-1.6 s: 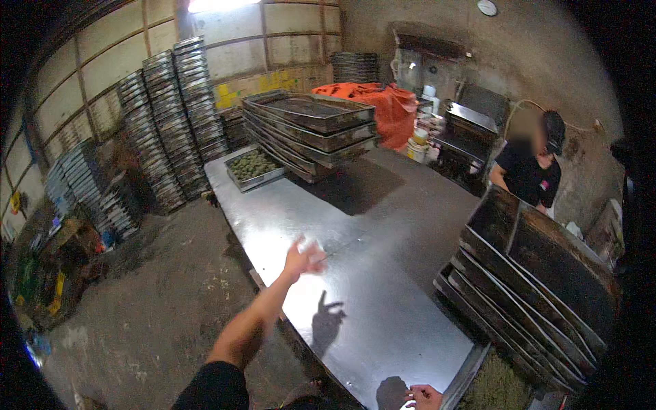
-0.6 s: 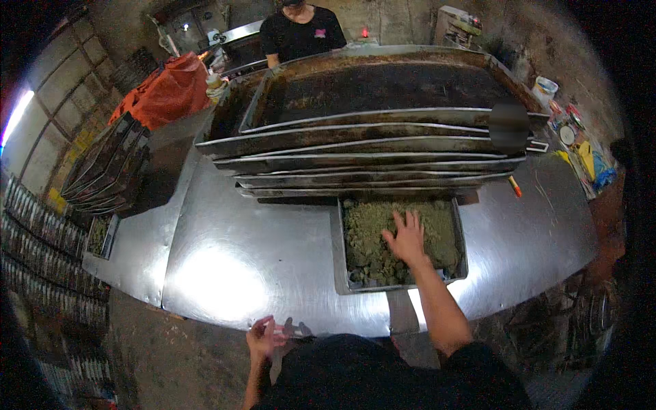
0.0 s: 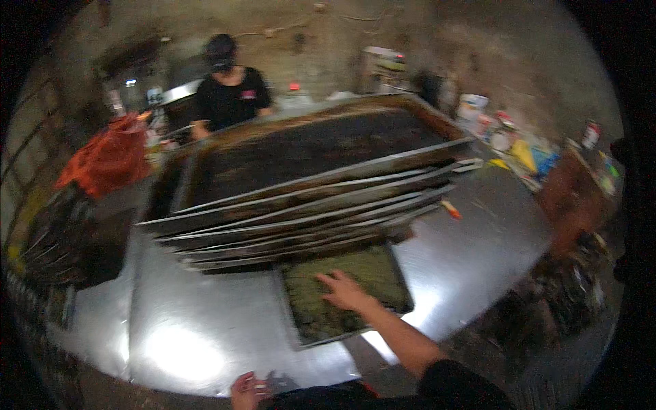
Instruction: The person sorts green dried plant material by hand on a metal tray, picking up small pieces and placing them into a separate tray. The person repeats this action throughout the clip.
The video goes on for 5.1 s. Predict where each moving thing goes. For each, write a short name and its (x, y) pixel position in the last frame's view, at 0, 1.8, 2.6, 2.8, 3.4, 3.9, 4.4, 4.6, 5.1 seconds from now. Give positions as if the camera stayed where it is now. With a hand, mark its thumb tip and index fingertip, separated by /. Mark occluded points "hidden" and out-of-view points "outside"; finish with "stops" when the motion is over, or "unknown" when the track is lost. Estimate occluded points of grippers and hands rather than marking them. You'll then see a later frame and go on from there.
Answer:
green paste ball: hidden (352, 259) (337, 261) (348, 262) (345, 271) (342, 279) (314, 291) (319, 291) (325, 289)
right hand: (332, 300)/(329, 282) (352, 250)/(345, 249) (340, 241)/(336, 252) (348, 247)/(341, 251) (343, 250)/(345, 269) (342, 256)/(338, 269) (314, 299)/(311, 281) (319, 298)/(315, 282) (325, 290)/(321, 281)

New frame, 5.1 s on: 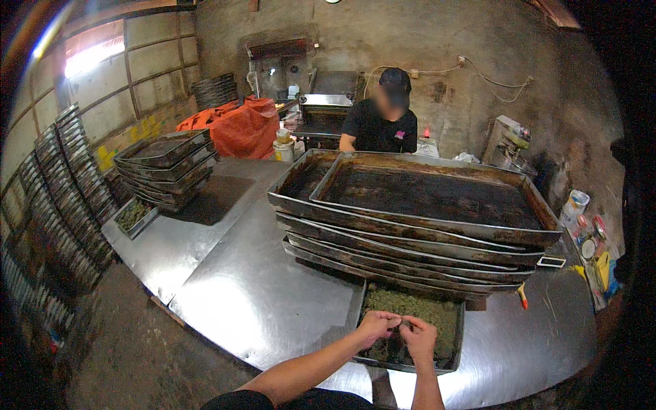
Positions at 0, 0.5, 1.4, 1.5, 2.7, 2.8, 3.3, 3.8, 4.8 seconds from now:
green paste ball: (404, 326) (424, 333) (426, 330) (428, 330) hidden hidden hidden (416, 328) hidden
green paste ball: hidden hidden hidden hidden hidden hidden (368, 321) (309, 325) (190, 337)
left hand: (399, 317)/(400, 316) (395, 296)/(390, 318) (392, 299)/(389, 321) (393, 299)/(391, 321) (393, 298)/(397, 320) (391, 296)/(394, 318) (364, 294)/(374, 315) (301, 303)/(310, 321) (186, 326)/(193, 331)
right hand: (405, 326)/(406, 318) (434, 314)/(425, 327) (426, 329)/(430, 317) (426, 329)/(431, 317) (452, 312)/(443, 329) (450, 310)/(441, 324) (455, 314)/(445, 330) (426, 306)/(418, 319) (207, 308)/(206, 310)

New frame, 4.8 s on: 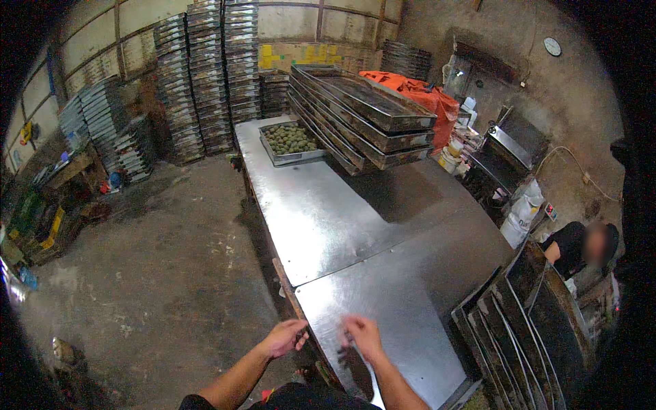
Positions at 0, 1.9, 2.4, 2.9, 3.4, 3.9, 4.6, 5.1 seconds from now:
left hand: (304, 321)/(307, 328) (382, 405)/(381, 403) (414, 403)/(411, 402) (424, 409)/(420, 407) outside outside/(410, 409) outside outside
right hand: (347, 323)/(342, 322) outside (466, 408)/(469, 403) (487, 402)/(487, 401) (498, 399)/(487, 405) (485, 403)/(483, 404) (499, 405)/outside (487, 409)/(485, 405)

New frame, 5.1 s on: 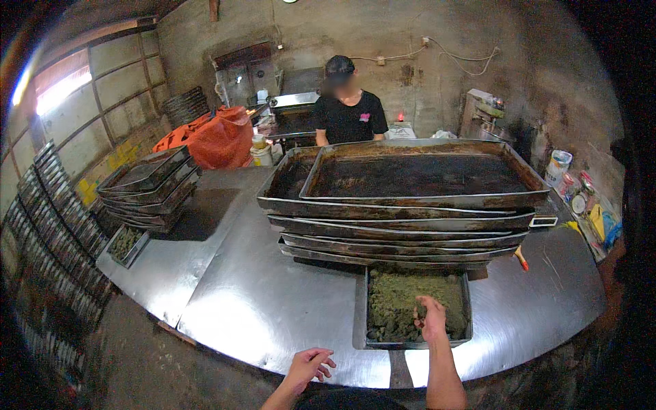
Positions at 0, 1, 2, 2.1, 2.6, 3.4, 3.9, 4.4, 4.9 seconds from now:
green paste ball: (421, 311) (426, 302) (431, 307) (428, 307) (409, 304) (427, 308) (431, 307) (435, 306) (427, 305)
left hand: (327, 353)/(332, 354) (341, 348)/(345, 349) (379, 325)/(382, 329) (387, 318)/(390, 322) (404, 305)/(403, 299) (398, 289)/(403, 303) (398, 284)/(400, 303) (393, 279)/(397, 304) (405, 282)/(406, 301)
right hand: (424, 300)/(419, 298) (430, 288)/(425, 291) (435, 287)/(429, 297) (432, 288)/(426, 300) (407, 316)/(410, 297) (429, 301)/(423, 296) (445, 288)/(438, 304) (447, 286)/(439, 301) (416, 306)/(419, 295)

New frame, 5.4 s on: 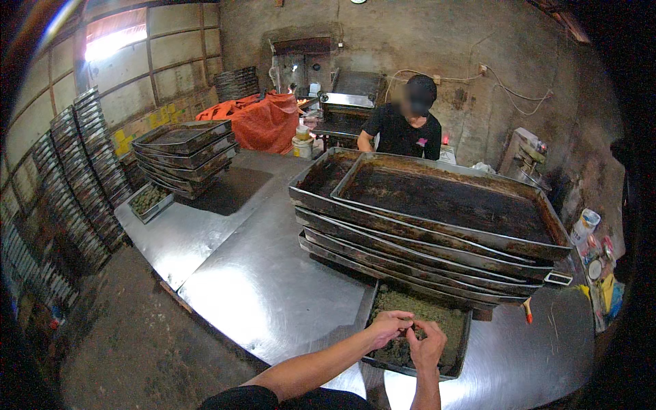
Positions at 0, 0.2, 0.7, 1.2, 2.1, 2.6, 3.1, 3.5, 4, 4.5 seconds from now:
green paste ball: (417, 330) (415, 330) (430, 336) hidden hidden (426, 329) (428, 332) (428, 335) (418, 330) (420, 333)
green paste ball: hidden hidden hidden hidden (368, 325) (403, 332) (399, 333) (396, 333) hidden hidden
left hand: (411, 322)/(413, 317) (409, 321)/(411, 316) (393, 298)/(391, 321) (317, 304)/(320, 325) (375, 305)/(373, 325) (410, 318)/(415, 324) (406, 306)/(407, 327) (408, 319)/(410, 326) (414, 323)/(414, 320) (415, 326)/(414, 323)
right hand: (411, 331)/(418, 323) (410, 329)/(415, 324) (437, 323)/(435, 324) (432, 326)/(434, 333) (420, 307)/(417, 324) (424, 320)/(423, 321) (451, 316)/(438, 335) (430, 325)/(429, 320) (412, 335)/(420, 318) (414, 334)/(419, 322)

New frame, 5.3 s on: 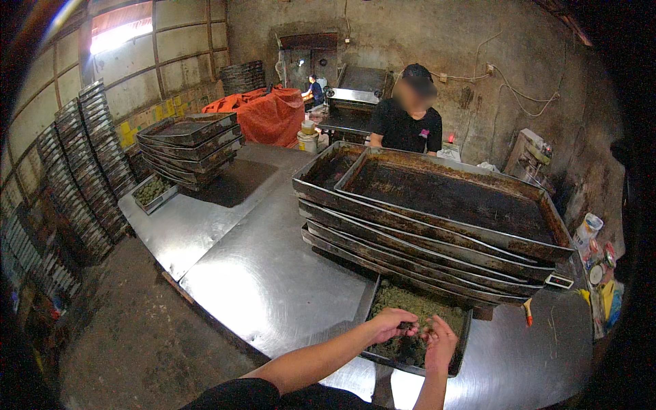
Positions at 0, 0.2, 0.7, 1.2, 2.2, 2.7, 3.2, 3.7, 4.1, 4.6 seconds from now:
green paste ball: (405, 326) (398, 326) (378, 323) (358, 319) (189, 356) hidden hidden hidden hidden hidden
left hand: (414, 318)/(416, 319) (409, 312)/(410, 318) (398, 295)/(393, 318) (363, 298)/(371, 310) (176, 341)/(189, 349) (193, 319)/(200, 323) (150, 187)/(142, 203) (226, 273)/(225, 266) (240, 319)/(238, 315) (329, 315)/(328, 305)
right hand: (438, 325)/(435, 317) (446, 326)/(438, 323) (455, 321)/(442, 341) (450, 324)/(441, 330) (228, 279)/(229, 289) (198, 249)/(200, 252) (315, 342)/(317, 340) (344, 367)/(348, 365) (434, 327)/(448, 321) (382, 322)/(387, 310)

